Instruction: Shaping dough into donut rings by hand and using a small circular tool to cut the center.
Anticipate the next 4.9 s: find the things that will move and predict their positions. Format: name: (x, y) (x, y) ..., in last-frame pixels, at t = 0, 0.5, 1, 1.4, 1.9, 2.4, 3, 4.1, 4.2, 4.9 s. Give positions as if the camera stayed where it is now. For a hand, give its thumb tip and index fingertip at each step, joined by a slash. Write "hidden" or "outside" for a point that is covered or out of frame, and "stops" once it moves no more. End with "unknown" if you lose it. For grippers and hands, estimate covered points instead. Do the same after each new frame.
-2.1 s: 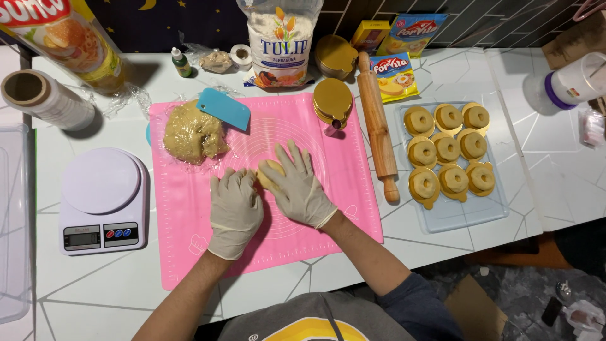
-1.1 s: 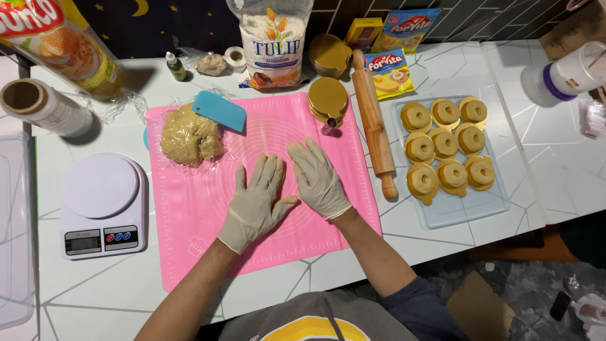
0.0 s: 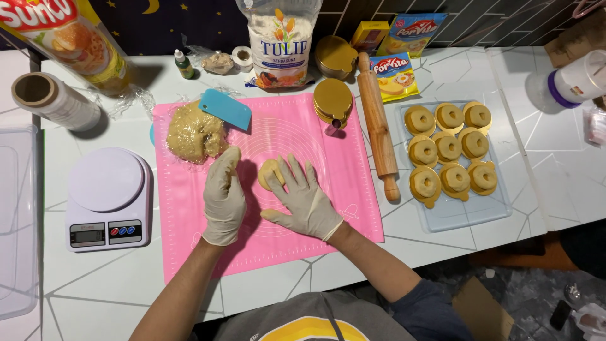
left hand: (232, 171)/(238, 155) (235, 172)/(243, 158) (239, 175)/(250, 161) (238, 172)/(248, 159) (254, 174)/(255, 153) (273, 193)/(276, 161) (297, 196)/(285, 163) (240, 186)/(248, 151) (241, 186)/(248, 152) (268, 193)/(277, 165)
right hand: (262, 215)/(266, 172) (261, 194)/(264, 162) (258, 190)/(264, 160) (255, 196)/(260, 164) (263, 194)/(272, 158) (274, 196)/(281, 159) (299, 173)/(297, 149) (262, 214)/(261, 180) (265, 204)/(265, 173) (279, 172)/(274, 149)

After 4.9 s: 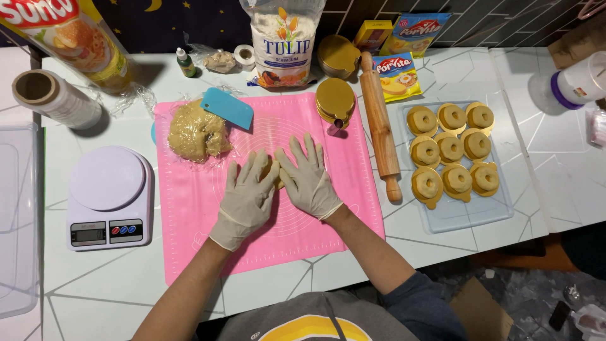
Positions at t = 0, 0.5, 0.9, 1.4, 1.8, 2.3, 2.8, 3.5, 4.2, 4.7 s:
left hand: (269, 193)/(278, 164) (285, 193)/(273, 160) (276, 187)/(272, 159) (267, 184)/(259, 153) (275, 190)/(272, 159) (276, 190)/(273, 158) (260, 171)/(249, 144) (288, 189)/(276, 150) (306, 208)/(287, 165) (292, 196)/(282, 160)
right hand: (281, 171)/(276, 149) (281, 176)/(277, 150) (281, 182)/(278, 156) (291, 173)/(294, 150) (294, 171)/(295, 148) (294, 170)/(295, 148) (293, 171)/(294, 149) (293, 172)/(294, 150) (294, 170)/(293, 150) (325, 146)/(327, 127)

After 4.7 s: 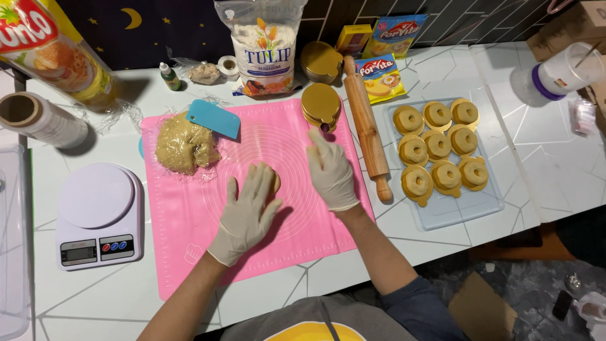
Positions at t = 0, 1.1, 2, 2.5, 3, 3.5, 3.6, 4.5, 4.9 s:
small dough round shaped into a donut: (275, 181) (258, 185) (258, 182) stops
small dark metal tube cutter: (325, 128) (266, 181) (265, 179) (261, 179) hidden hidden hidden (262, 177) (268, 173)
left hand: (281, 202)/(269, 168) (240, 178)/(243, 168) (235, 180)/(239, 169) (247, 180)/(253, 168) (260, 190)/(262, 178) (264, 195)/(264, 174) (265, 195)/(266, 174) (261, 186)/(258, 163) (270, 190)/(263, 162)
right hand: (311, 151)/(312, 132) (266, 186)/(258, 162) (265, 185)/(260, 171) (260, 185)/(259, 172) (260, 186)/(256, 167) (265, 183)/(260, 165) (268, 182)/(263, 166) (263, 181)/(259, 163) (258, 178)/(258, 163)

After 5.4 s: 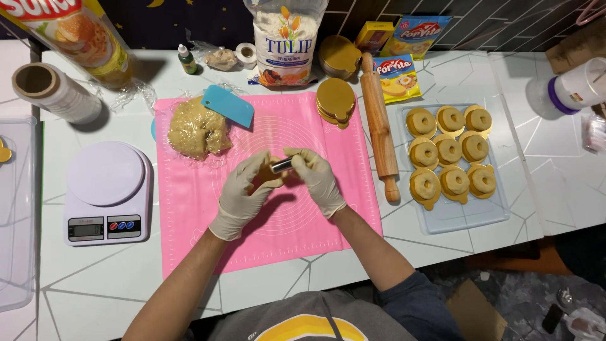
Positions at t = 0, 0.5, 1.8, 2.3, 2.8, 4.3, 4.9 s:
small dark metal tube cutter: (281, 165) (275, 173) (344, 143) stops
round gold cake board with tab: (335, 97) (335, 97) (335, 97) (334, 94) (334, 96) (304, 121) (228, 152)
left hand: (281, 180)/(271, 154) (283, 182)/(274, 167) (236, 148)/(227, 132) (226, 164)/(243, 148) (226, 166)/(247, 148) (254, 170)/(247, 148) (213, 157)/(212, 140)
right hand: (294, 157)/(286, 151) (272, 180)/(270, 170) (344, 104)/(355, 105) (319, 104)/(351, 85) (342, 93)/(354, 71) (303, 108)/(313, 98) (272, 165)/(267, 154)

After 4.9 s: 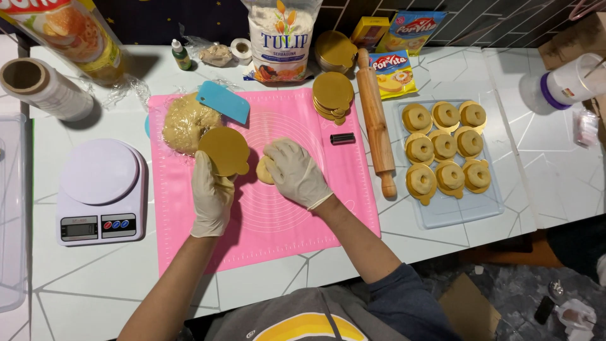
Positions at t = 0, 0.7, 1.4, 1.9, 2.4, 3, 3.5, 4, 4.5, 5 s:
small dough round shaped into a donut: (267, 171) (273, 175) (266, 169) (265, 171) (259, 163) (264, 173) (269, 176) (251, 161) (253, 166) (320, 176)
round gold cake board with tab: (224, 151) (237, 155) (265, 175) (265, 177) (259, 168) (264, 178) (269, 180) (251, 165) (250, 167) (317, 179)
left hand: (210, 156)/(209, 139) (204, 148)/(226, 138) (242, 158)/(257, 152) (240, 157)/(256, 153) (230, 158)/(237, 145) (233, 159)/(242, 146) (241, 158)/(260, 154) (229, 152)/(242, 147) (248, 159)/(241, 154) (241, 158)/(250, 148)
right hand: (269, 163)/(264, 152) (267, 178)/(265, 168) (279, 161)/(268, 144) (289, 156)/(264, 144) (290, 157)/(267, 139) (299, 153)/(264, 145) (299, 154)/(266, 143) (272, 173)/(264, 142) (271, 163)/(267, 160) (339, 177)/(334, 172)

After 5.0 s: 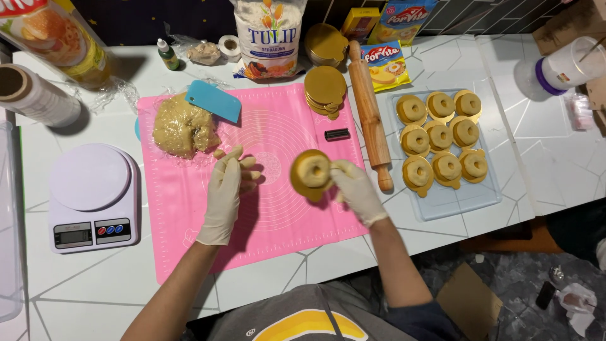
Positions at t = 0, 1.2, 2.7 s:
small dough round shaped into a donut: (314, 171) (451, 201) (451, 201)
round gold cake board with tab: (312, 175) (448, 204) (448, 204)
left hand: (234, 157)/(243, 146) (224, 159)/(228, 145) (236, 185)/(232, 174)
right hand: (334, 172)/(329, 167) (474, 207)/(472, 212) (305, 177)/(294, 176)

